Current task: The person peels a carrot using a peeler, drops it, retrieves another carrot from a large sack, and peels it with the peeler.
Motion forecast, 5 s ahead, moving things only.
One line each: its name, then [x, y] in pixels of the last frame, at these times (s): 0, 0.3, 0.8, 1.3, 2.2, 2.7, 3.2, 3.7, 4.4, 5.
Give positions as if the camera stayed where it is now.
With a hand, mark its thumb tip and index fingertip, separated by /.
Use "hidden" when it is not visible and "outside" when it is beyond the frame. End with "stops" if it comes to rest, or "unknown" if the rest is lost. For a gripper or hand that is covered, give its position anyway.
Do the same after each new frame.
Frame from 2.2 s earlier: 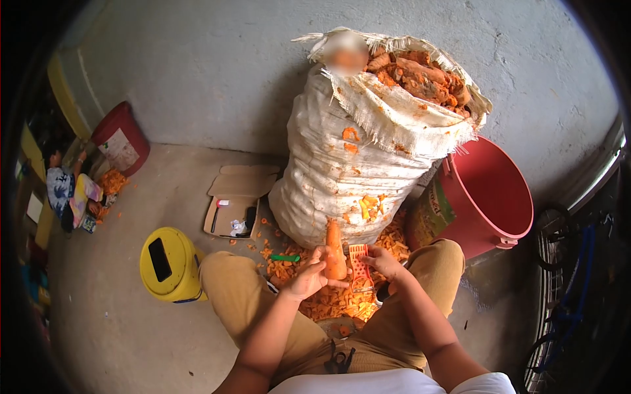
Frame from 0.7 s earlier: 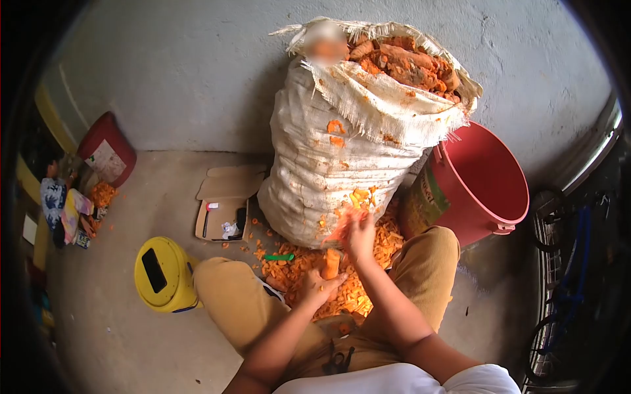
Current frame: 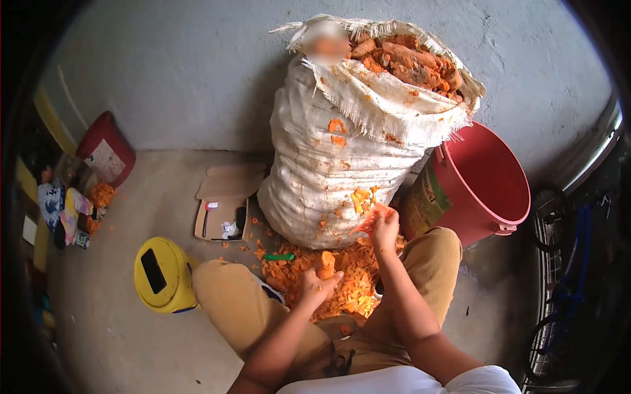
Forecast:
orange plastic peeler: [370, 223] [341, 236] [339, 240] [344, 237] [367, 230] [364, 231] [344, 235] [344, 236] [338, 243] [347, 234]
left hand: [341, 274]/[334, 275] [342, 274]/[336, 273] [341, 275]/[337, 264] [336, 268]/[330, 269] [342, 280]/[336, 278] [335, 274]/[329, 272] [334, 266]/[326, 256] [330, 262]/[324, 251] [334, 263]/[327, 259] [335, 262]/[325, 254]
right hand: [379, 211]/[380, 213] [355, 218]/[356, 218] [348, 225]/[351, 224] [355, 219]/[355, 218] [370, 220]/[371, 222] [377, 220]/[376, 223] [351, 224]/[357, 222] [351, 226]/[361, 221] [345, 234]/[355, 232] [354, 224]/[358, 224]

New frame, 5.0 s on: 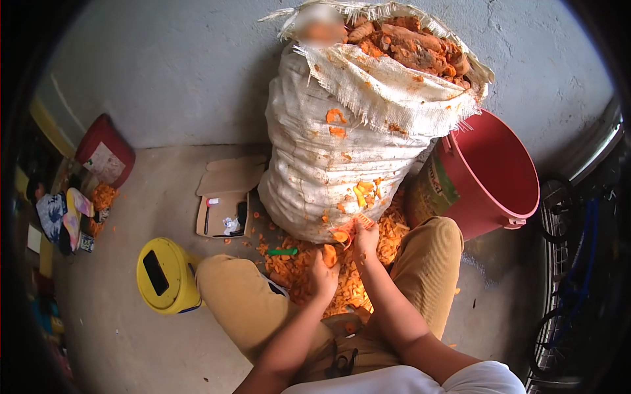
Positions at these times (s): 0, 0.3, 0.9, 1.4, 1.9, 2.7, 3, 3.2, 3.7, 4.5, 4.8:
orange carrot: [329, 256] [329, 254] [330, 260] [325, 254] [311, 255] [332, 265] [323, 260] [326, 263] [327, 262] [329, 255] [332, 256]
orange plastic peeler: [350, 230] [343, 236] [354, 237] [336, 233] [362, 233] [360, 217] [335, 229] [359, 225] [360, 224] [345, 242] [345, 240]
left hand: [337, 261]/[326, 252] [336, 259]/[326, 251] [339, 260]/[331, 253] [336, 259]/[330, 247] [323, 253]/[315, 251] [339, 264]/[333, 255] [338, 270]/[327, 257] [337, 277]/[326, 260] [341, 273]/[329, 256] [340, 261]/[327, 250] [340, 261]/[328, 250]
right hand: [357, 219]/[361, 219] [350, 225]/[356, 224] [361, 229]/[370, 230] [345, 220]/[355, 215] [371, 225]/[376, 225] [360, 215]/[368, 204] [341, 221]/[345, 212] [365, 219]/[371, 216] [368, 217]/[371, 216] [349, 238]/[346, 237] [352, 238]/[355, 237]

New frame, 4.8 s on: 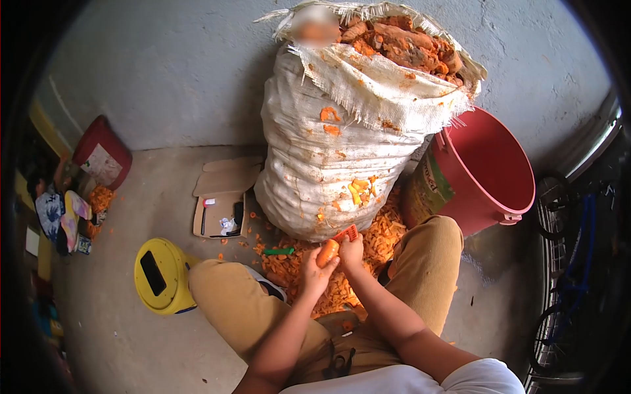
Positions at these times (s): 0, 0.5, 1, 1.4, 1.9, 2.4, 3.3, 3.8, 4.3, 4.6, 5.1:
orange carrot: [327, 253] [328, 260] [329, 257] [326, 257] [322, 258] [322, 256] [322, 258] [321, 263] stops
orange plastic peeler: [341, 237] [357, 220] [351, 227] [337, 231] [337, 230] [335, 231] [335, 233] [371, 213] [340, 227] [370, 210] [346, 223]
left hand: [336, 258]/[323, 247] [334, 261]/[330, 251] [338, 261]/[331, 254] [337, 263]/[325, 252] [336, 262]/[325, 252] [335, 260]/[325, 250] [335, 263]/[327, 255] [332, 269]/[324, 261] [337, 266]/[330, 258] [330, 270]/[323, 261] [334, 270]/[327, 259]
right hand: [347, 235]/[351, 235] [370, 205]/[363, 207] [360, 215]/[355, 218] [354, 216]/[349, 221] [350, 213]/[346, 215] [346, 212]/[342, 215] [344, 213]/[339, 215] [385, 198]/[378, 204] [350, 210]/[345, 211] [380, 197]/[373, 203] [361, 207]/[357, 211]

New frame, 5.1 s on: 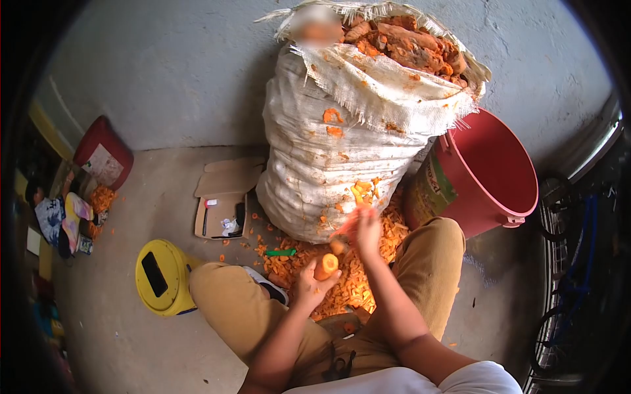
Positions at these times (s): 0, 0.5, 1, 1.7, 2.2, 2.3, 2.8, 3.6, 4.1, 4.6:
orange plastic peeler: [349, 226] [351, 227] [376, 218] [359, 218] [352, 223] [356, 215] [329, 236] [327, 240] [326, 241] [340, 227]
right hand: [364, 209]/[360, 214] [365, 208]/[358, 208] [386, 205]/[379, 208] [365, 200]/[361, 202] [356, 215]/[358, 215] [360, 207]/[358, 210] [337, 219]/[334, 220] [338, 218]/[338, 221] [333, 221]/[334, 225] [349, 210]/[343, 216]

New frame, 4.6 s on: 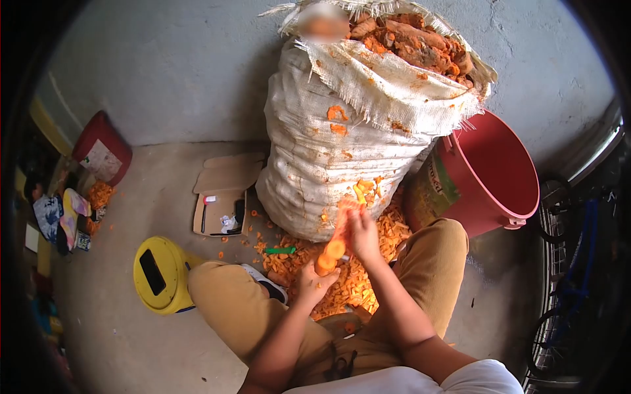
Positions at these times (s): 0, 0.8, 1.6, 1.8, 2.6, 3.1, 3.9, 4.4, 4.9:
orange plastic peeler: [343, 227] [363, 218] [346, 229] [330, 244] [371, 214] [326, 247] [335, 238] [326, 249] [325, 248]
left hand: [338, 270]/[330, 260] [331, 264]/[321, 254] [306, 250]/[329, 257] [305, 250]/[326, 251] [305, 252]/[324, 261] [310, 247]/[326, 244] [316, 254]/[332, 257] [315, 253]/[332, 255] [312, 252]/[331, 251]
right hand: [352, 210]/[346, 216] [371, 206]/[369, 208] [360, 215]/[351, 215] [336, 223]/[329, 226] [384, 198]/[375, 206] [332, 227]/[326, 225] [345, 216]/[345, 217] [332, 227]/[328, 230] [330, 228]/[327, 229]

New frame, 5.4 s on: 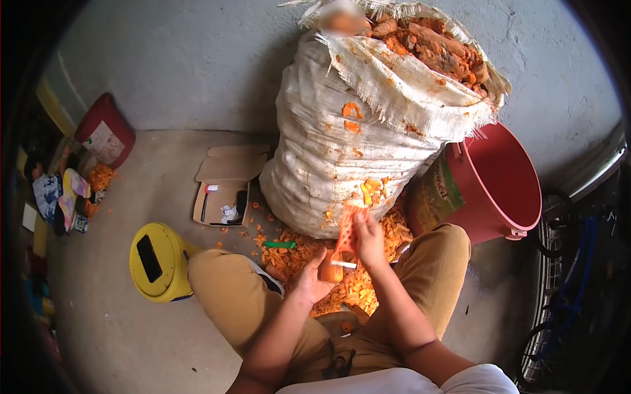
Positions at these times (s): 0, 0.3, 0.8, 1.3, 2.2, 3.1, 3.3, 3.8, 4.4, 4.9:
orange plastic peeler: [348, 235] [333, 246] [331, 249] [347, 238] [344, 238] [350, 230] [377, 219] [336, 241] [346, 237] [331, 244]
left hand: [320, 248]/[339, 250] [318, 247]/[335, 249] [317, 248]/[333, 248] [318, 248]/[334, 250] [313, 246]/[331, 248] [325, 254]/[344, 267] [317, 250]/[338, 259] [317, 250]/[338, 255] [319, 249]/[337, 253] [311, 244]/[328, 242]
right hand: [358, 215]/[349, 216] [340, 224]/[335, 225] [336, 228]/[333, 230] [357, 214]/[348, 219] [353, 216]/[344, 217] [366, 209]/[361, 212] [394, 201]/[382, 200] [339, 222]/[338, 220] [350, 216]/[344, 218] [337, 224]/[333, 226]

